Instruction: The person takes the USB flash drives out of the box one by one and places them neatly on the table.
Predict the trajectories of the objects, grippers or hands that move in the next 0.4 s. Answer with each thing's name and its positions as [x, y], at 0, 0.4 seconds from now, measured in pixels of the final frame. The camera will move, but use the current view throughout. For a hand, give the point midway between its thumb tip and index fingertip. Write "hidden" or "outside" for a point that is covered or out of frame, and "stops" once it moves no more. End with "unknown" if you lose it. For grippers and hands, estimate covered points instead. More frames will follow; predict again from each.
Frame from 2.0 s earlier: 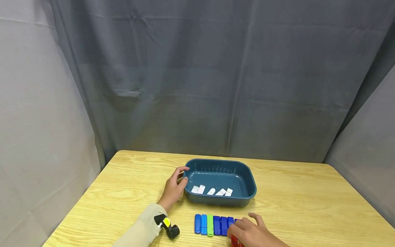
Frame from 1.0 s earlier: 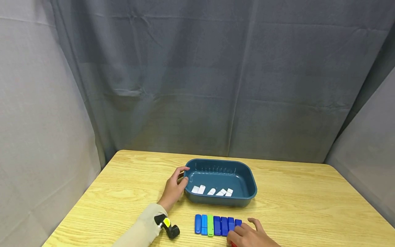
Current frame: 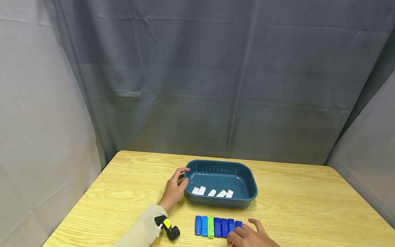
right hand: outside [231, 240]

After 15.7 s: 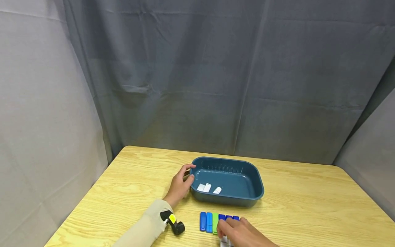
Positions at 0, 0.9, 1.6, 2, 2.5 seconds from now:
right hand: [223, 243] [221, 245] [220, 244] [221, 242] [220, 215]

